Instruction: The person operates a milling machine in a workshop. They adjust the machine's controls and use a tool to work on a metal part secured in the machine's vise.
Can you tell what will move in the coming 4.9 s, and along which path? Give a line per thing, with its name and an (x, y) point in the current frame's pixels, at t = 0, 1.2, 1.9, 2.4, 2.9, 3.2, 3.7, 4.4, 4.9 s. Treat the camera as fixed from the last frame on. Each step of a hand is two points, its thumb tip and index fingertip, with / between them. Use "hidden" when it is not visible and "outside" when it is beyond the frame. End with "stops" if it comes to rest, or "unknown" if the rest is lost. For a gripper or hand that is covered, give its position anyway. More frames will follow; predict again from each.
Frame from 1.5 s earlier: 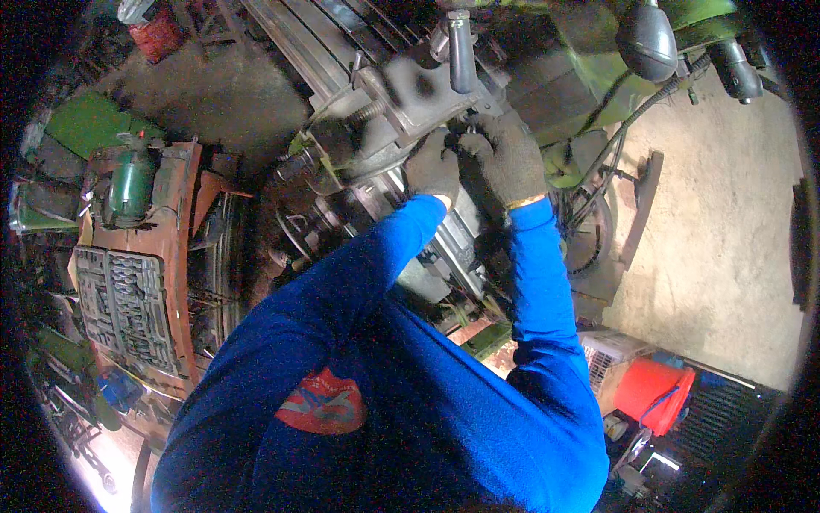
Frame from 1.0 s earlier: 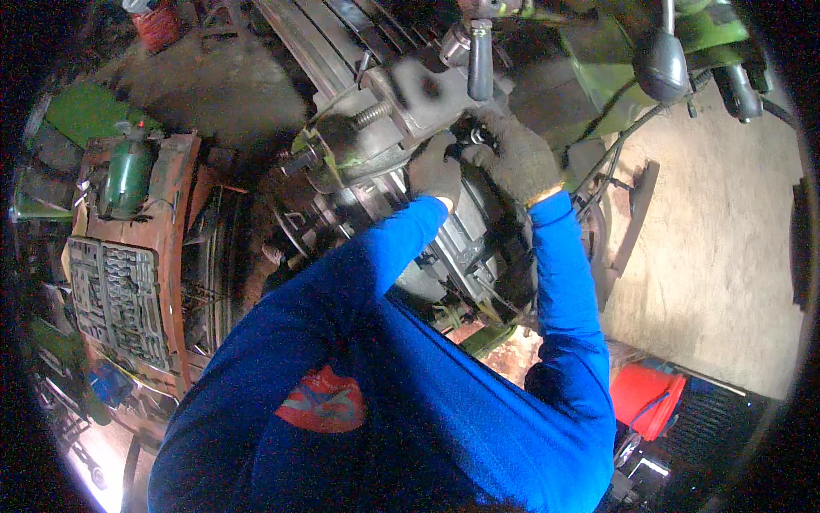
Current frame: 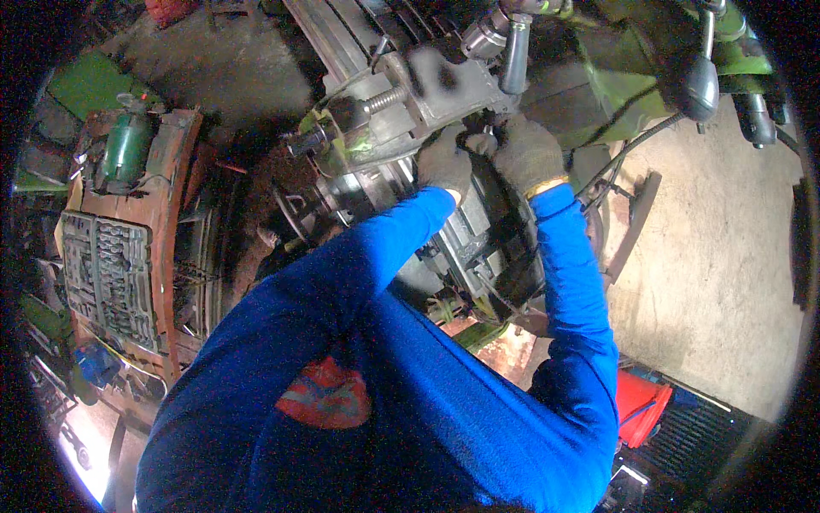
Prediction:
left hand: (461, 147)/(461, 132) (483, 147)/(478, 139) (468, 148)/(467, 135) stops
right hand: (478, 146)/(487, 121) (486, 144)/(480, 120) (479, 147)/(485, 131) (482, 150)/(489, 136) (483, 139)/(482, 115) (495, 136)/(504, 121) (492, 138)/(508, 124) (481, 134)/(490, 116) (486, 133)/(496, 121)

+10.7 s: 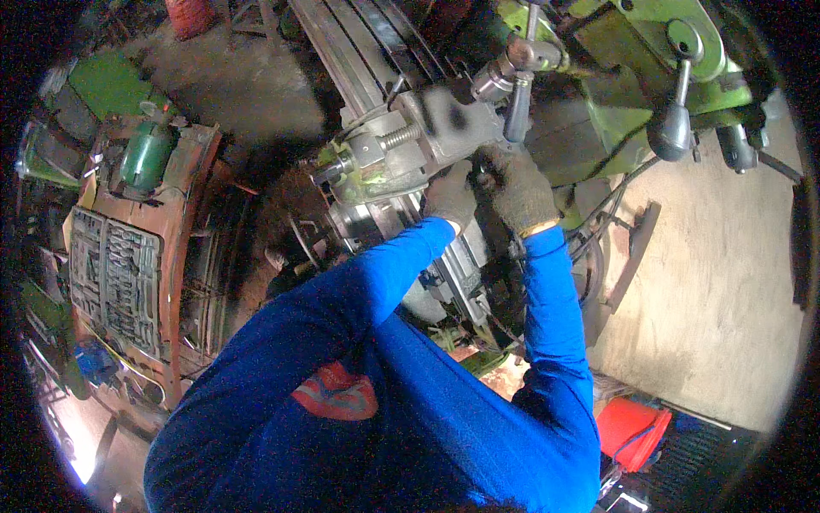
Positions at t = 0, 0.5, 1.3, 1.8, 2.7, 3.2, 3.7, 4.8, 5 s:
left hand: (466, 179)/(464, 159) (466, 179)/(465, 165) (465, 181)/(466, 161) (470, 196)/(471, 163) (460, 185)/(463, 162) stops
right hand: (479, 172)/(492, 159) (482, 165)/(491, 151) (480, 162)/(497, 152) (493, 178)/(508, 168) (481, 174)/(491, 164) (479, 175)/(488, 159) stops

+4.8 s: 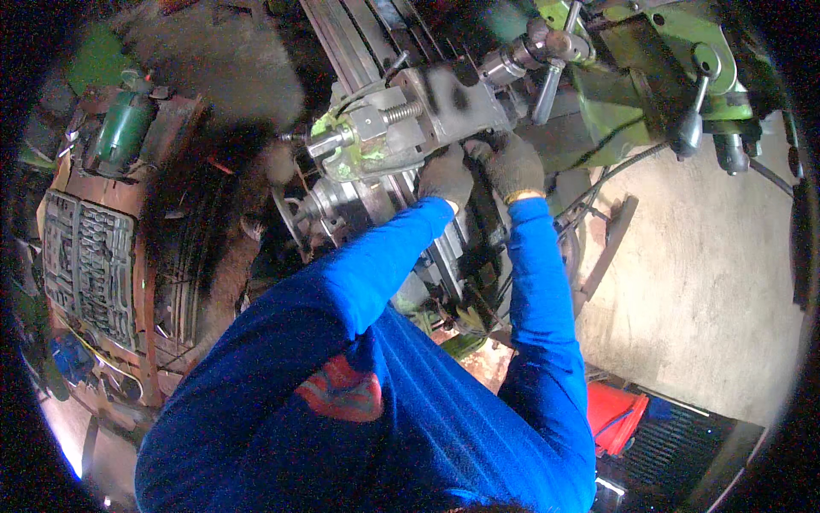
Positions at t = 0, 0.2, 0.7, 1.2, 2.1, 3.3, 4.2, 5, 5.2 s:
steel clamping bolt with nut: hidden hidden (479, 152) (483, 152) (490, 152) (496, 135) (485, 150) (484, 146) (487, 144)
right hand: (476, 149)/(486, 144) (475, 154)/(484, 145) (483, 176)/(496, 165) (472, 153)/(483, 143) (486, 157)/(499, 138) (485, 141)/(500, 130) (479, 169)/(488, 165) (474, 155)/(478, 141) (487, 151)/(492, 135)

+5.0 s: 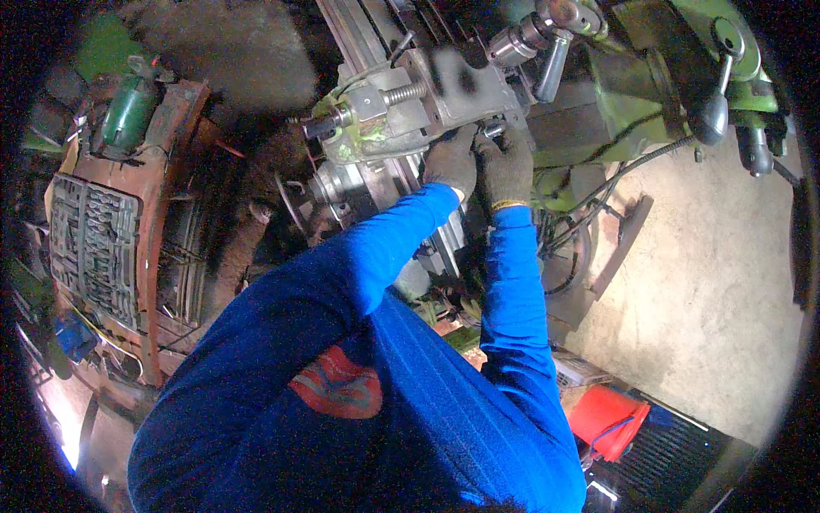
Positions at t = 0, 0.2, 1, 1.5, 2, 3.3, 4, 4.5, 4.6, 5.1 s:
steel clamping bolt with nut: (493, 131) (497, 128) (492, 134) (490, 137) (490, 137) (496, 138) (475, 133) (485, 131) (482, 129) (476, 126)
left hand: (468, 149)/(473, 127) (471, 149)/(475, 127) (474, 149)/(473, 132) (477, 158)/(473, 129) (465, 158)/(468, 135) (478, 146)/(475, 132) (433, 154)/(429, 144) (500, 145)/(495, 129) (491, 141)/(486, 121) (481, 133)/(478, 113)
right hand: (483, 140)/(487, 126) (495, 135)/(501, 119) (493, 137)/(505, 133) (498, 134)/(500, 128) (487, 132)/(503, 131) (493, 157)/(497, 147) (458, 141)/(468, 142) (458, 142)/(465, 138) (455, 141)/(465, 136) (450, 135)/(449, 132)

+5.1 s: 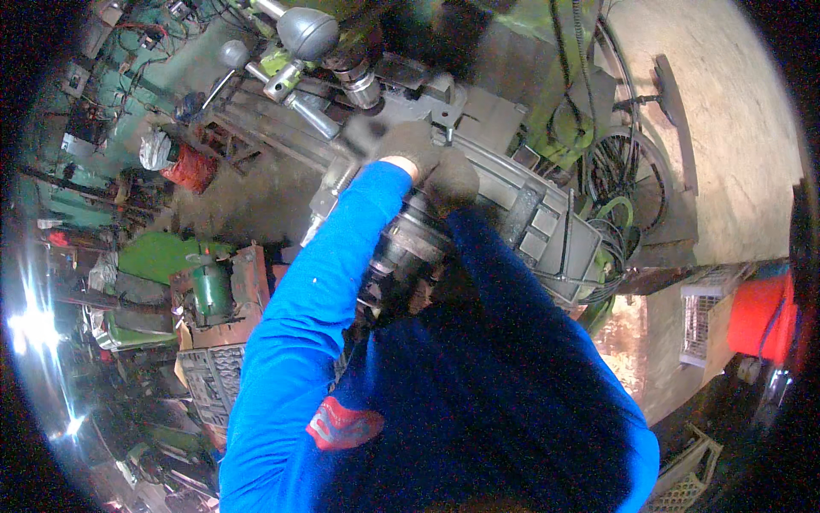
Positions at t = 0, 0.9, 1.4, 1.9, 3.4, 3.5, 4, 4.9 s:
steel clamping bolt with nut: (426, 146) (420, 148) (415, 152) (416, 148) (456, 138) (454, 136) (464, 138) (451, 142)
left hand: (437, 147)/(426, 133) (412, 154)/(420, 144) (410, 148)/(419, 135) (412, 150)/(420, 131) (456, 158)/(456, 156) (457, 157)/(458, 155) (458, 157)/(464, 159) (436, 151)/(448, 151)
right hand: (423, 166)/(425, 163) (415, 170)/(430, 159) (419, 169)/(426, 155) (421, 169)/(426, 154) (448, 141)/(439, 128) (447, 143)/(437, 133) (453, 149)/(456, 136) (464, 146)/(455, 134)

